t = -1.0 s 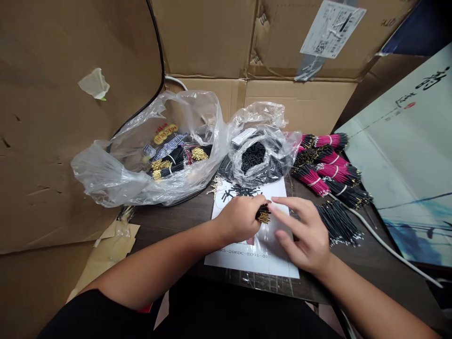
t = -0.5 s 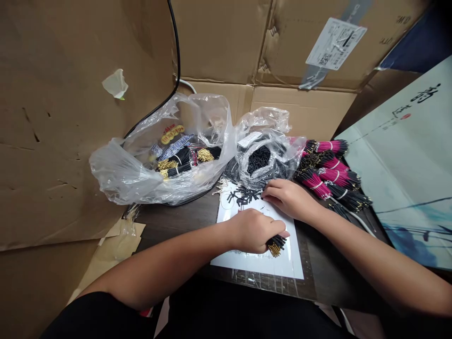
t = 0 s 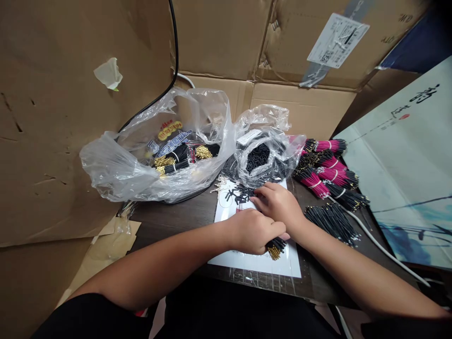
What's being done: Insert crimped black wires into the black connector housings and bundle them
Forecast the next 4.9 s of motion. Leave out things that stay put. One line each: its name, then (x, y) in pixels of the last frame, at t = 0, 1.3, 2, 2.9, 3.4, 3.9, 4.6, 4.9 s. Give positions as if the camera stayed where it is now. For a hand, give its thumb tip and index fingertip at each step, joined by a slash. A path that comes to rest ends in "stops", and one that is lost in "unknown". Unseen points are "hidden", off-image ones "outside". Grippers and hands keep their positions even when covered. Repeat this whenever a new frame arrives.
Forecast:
bundle of black wires with gold terminals: (275, 247) (263, 209) (268, 215) (265, 214) (266, 214) (266, 215) (264, 220) (266, 225)
left hand: (274, 240)/(276, 235) (257, 207)/(263, 202) (270, 206)/(266, 207) (275, 210)/(273, 209) (266, 210)/(268, 208) (274, 210)/(272, 210) (281, 219)/(274, 221) (284, 226)/(278, 227)
right hand: (254, 197)/(256, 194) (278, 203)/(276, 204) (280, 210)/(278, 206) (283, 212)/(280, 208) (282, 211)/(278, 207) (279, 211)/(278, 204) (287, 217)/(286, 216) (302, 228)/(303, 228)

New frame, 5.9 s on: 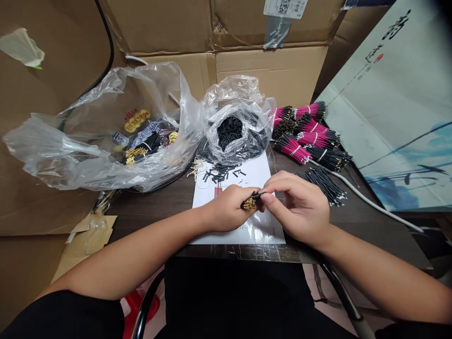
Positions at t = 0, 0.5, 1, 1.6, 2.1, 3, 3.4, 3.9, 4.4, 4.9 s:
bundle of black wires with gold terminals: (250, 202) (250, 201) (251, 203) (252, 201) (252, 202) (252, 202) (254, 205) (252, 203) (246, 193) (246, 191)
left hand: (262, 207)/(258, 213) (267, 209)/(260, 216) (265, 210)/(259, 221) (247, 201)/(250, 202) (247, 202)/(250, 203) (253, 204)/(252, 208) (257, 211)/(254, 217) (259, 210)/(256, 219) (272, 199)/(252, 210) (263, 197)/(255, 208)
right hand: (265, 201)/(262, 196) (266, 201)/(263, 197) (266, 200)/(265, 199) (266, 205)/(259, 201) (267, 207)/(259, 200) (264, 206)/(260, 200) (262, 212)/(264, 203) (265, 205)/(254, 190) (253, 213)/(250, 184) (265, 198)/(258, 183)

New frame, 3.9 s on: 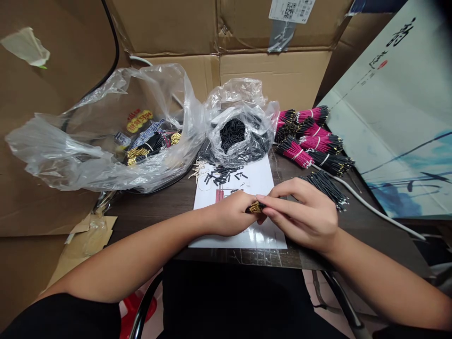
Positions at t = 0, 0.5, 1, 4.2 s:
bundle of black wires with gold terminals: (254, 207) (249, 197) (249, 194) (243, 198)
left hand: (261, 214)/(258, 224) (275, 204)/(254, 215) (266, 202)/(257, 212) (274, 203)/(262, 214)
right hand: (269, 210)/(258, 196) (256, 218)/(254, 189) (268, 203)/(262, 188) (249, 225)/(253, 219)

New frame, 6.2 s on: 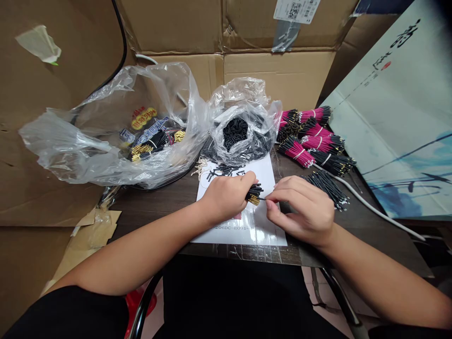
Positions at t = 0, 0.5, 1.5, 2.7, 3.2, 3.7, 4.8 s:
bundle of black wires with gold terminals: (253, 194) (255, 194) (266, 232) (266, 237) (261, 228) (255, 177) (249, 199)
left hand: (243, 192)/(252, 182) (249, 190)/(248, 185) (257, 227)/(269, 221) (255, 228)/(272, 224) (257, 224)/(268, 220) (261, 179)/(259, 179) (262, 192)/(261, 191)
right hand: (269, 205)/(267, 201) (265, 204)/(265, 199) (245, 178)/(246, 176) (249, 174)/(249, 177) (246, 174)/(247, 177) (269, 177)/(266, 179) (269, 186)/(268, 185)

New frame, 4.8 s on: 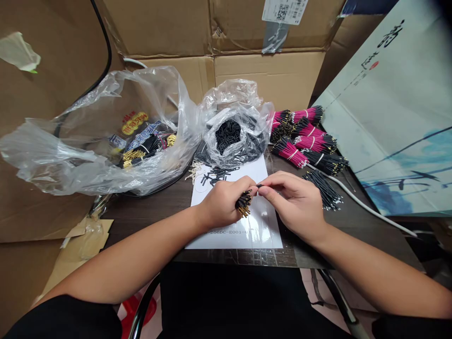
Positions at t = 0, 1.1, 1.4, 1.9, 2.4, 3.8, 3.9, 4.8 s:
small black connector housing: hidden hidden hidden (264, 192) (256, 198) (256, 197) hidden hidden
right hand: (262, 191)/(261, 189) (263, 190)/(261, 189) (263, 190)/(260, 186) (271, 195)/(271, 191) (262, 203)/(262, 198) (263, 204)/(262, 200) stops

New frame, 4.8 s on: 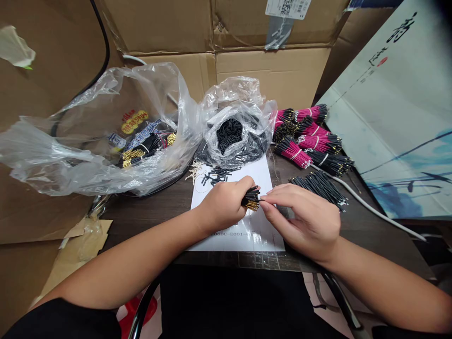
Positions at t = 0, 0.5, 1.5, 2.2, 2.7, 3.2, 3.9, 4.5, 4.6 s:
left hand: (249, 198)/(253, 195) (252, 198)/(251, 196) (255, 201)/(252, 202) (258, 204)/(255, 211) (275, 204)/(255, 219) (275, 211)/(252, 218) (283, 215)/(260, 227) (282, 210)/(257, 226) (277, 208)/(257, 229)
right hand: (266, 210)/(262, 204) (264, 212)/(259, 205) (265, 210)/(260, 201) (264, 219)/(258, 196) (246, 246)/(258, 199) (244, 228)/(253, 214) (252, 225)/(249, 228) (251, 231)/(250, 237) (253, 259)/(267, 228)

